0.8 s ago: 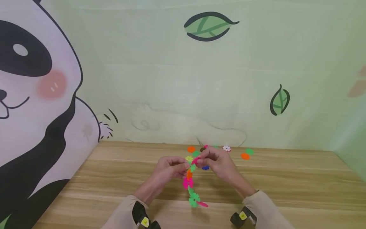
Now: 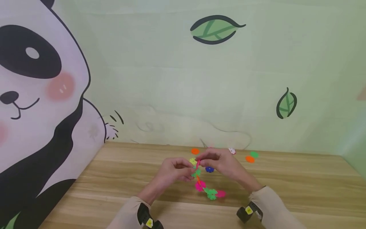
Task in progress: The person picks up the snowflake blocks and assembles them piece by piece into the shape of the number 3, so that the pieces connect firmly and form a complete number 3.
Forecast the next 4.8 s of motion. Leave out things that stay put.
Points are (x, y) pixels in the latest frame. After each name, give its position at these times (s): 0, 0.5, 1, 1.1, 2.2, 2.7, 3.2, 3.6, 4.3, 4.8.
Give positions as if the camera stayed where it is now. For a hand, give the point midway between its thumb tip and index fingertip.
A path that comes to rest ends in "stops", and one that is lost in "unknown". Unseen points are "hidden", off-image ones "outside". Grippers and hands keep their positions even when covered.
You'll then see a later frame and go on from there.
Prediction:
yellow snowflake block: (193, 161) (193, 161) (194, 160) (194, 160) (205, 151) (203, 154) (201, 156) (201, 159) (201, 159) (199, 161)
right hand: (196, 157) (197, 149) (191, 156) (190, 157) (203, 147) (202, 148) (200, 152) (201, 154) (200, 155) (198, 155)

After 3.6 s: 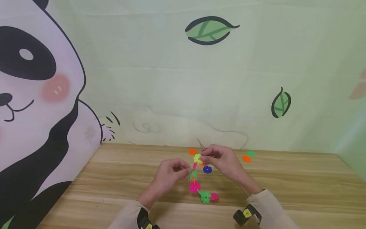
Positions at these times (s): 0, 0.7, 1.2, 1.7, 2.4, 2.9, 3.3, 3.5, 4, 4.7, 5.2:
multicolored snowflake block chain: (195, 186) (194, 187) (203, 184) (204, 186) (202, 186) (202, 185) (203, 188) (203, 188) (203, 193) (202, 196) (200, 197)
pink snowflake block: (195, 166) (195, 167) (196, 169) (194, 172) (192, 172) (192, 172) (194, 173) (194, 173) (194, 176) (193, 176) (190, 177)
yellow snowflake block: (198, 158) (197, 159) (195, 161) (193, 164) (192, 164) (192, 164) (193, 166) stops
pink snowflake block: (225, 156) (225, 156) (225, 156) (225, 156) (225, 156) (224, 156) (223, 156) (221, 154) (202, 157) (198, 161) (196, 162)
right hand: (198, 154) (197, 155) (195, 155) (193, 159) (211, 141) (219, 153) (219, 152) (216, 150) (200, 153) (198, 156) (197, 158)

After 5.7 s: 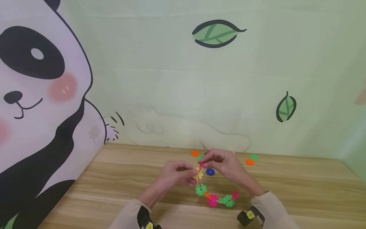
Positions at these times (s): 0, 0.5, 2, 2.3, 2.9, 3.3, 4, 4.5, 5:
multicolored snowflake block chain: (211, 198) (212, 194) (207, 191) (207, 191) (208, 194) (206, 197) (205, 195) (203, 195) (207, 191)
pink snowflake block: (201, 166) (200, 169) (193, 166) (193, 166) (196, 167) stops
orange snowflake block: (196, 153) (196, 153) (197, 158) (198, 158) (202, 150) (203, 155) (201, 157) (200, 159) (198, 158)
right hand: (198, 160) (197, 161) (194, 154) (195, 155) (200, 146) (201, 151) (201, 153) (200, 155) (198, 154)

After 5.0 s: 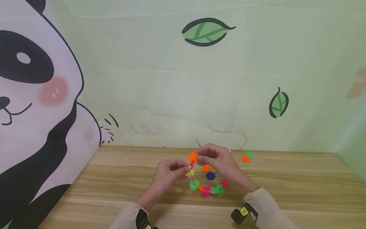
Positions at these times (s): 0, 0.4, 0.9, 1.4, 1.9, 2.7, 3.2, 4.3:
multicolored snowflake block chain: (203, 190) (206, 190) (206, 190) (204, 191) (205, 191) (205, 191) (204, 194) (204, 202)
pink snowflake block: (192, 179) (194, 183) (194, 185) (193, 184) (193, 184) (193, 185) (192, 187) (191, 192)
yellow snowflake block: (190, 172) (190, 177) (190, 179) (188, 179) (188, 179) (188, 179) (188, 181) (187, 184)
pink snowflake block: (192, 165) (191, 169) (190, 172) (188, 172) (188, 172) (189, 172) (188, 173) (188, 175)
orange snowflake block: (193, 157) (191, 162) (190, 164) (188, 164) (189, 164) (189, 165) stops
green snowflake block: (201, 163) (201, 163) (201, 163) (201, 163) (201, 163) (201, 163) (196, 155) (195, 162)

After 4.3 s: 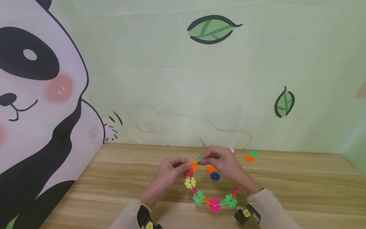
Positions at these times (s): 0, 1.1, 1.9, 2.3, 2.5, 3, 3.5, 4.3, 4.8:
multicolored snowflake block chain: (207, 201) (213, 194) (212, 197) (211, 198) (211, 198) (211, 193) (211, 193) (206, 198) (205, 197)
blue snowflake block: (215, 176) (215, 176) (215, 176) (214, 176) (215, 175) (208, 153) (203, 155) (201, 158) (201, 157)
right hand: (198, 157) (195, 157) (209, 169) (210, 172) (210, 170) (206, 149) (202, 149) (199, 153) (198, 152)

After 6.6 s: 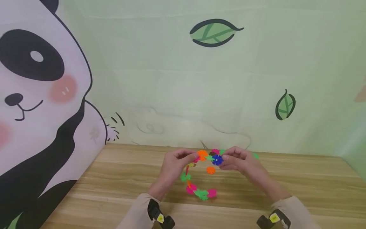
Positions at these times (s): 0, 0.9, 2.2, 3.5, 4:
multicolored snowflake block chain: (188, 179) (181, 186) (184, 190) (180, 186) (180, 186)
pink snowflake block: (187, 170) (184, 177) (186, 182) (182, 177) (182, 177)
yellow snowflake block: (191, 165) (189, 172) (192, 178) (187, 172) (187, 171)
pink snowflake block: (196, 160) (197, 170) (201, 175) (194, 168) (194, 168)
orange snowflake block: (202, 155) (204, 168) (208, 174) (201, 166) (202, 167)
green snowflake block: (210, 158) (210, 173) (214, 181) (207, 172) (207, 172)
blue snowflake block: (217, 160) (216, 177) (219, 187) (213, 178) (213, 178)
orange snowflake block: (211, 170) (211, 168) (209, 163) (199, 157) (200, 157)
left hand: (195, 151) (196, 161) (200, 165) (194, 159) (194, 160)
right hand: (218, 154) (207, 164) (206, 155) (195, 160) (196, 159)

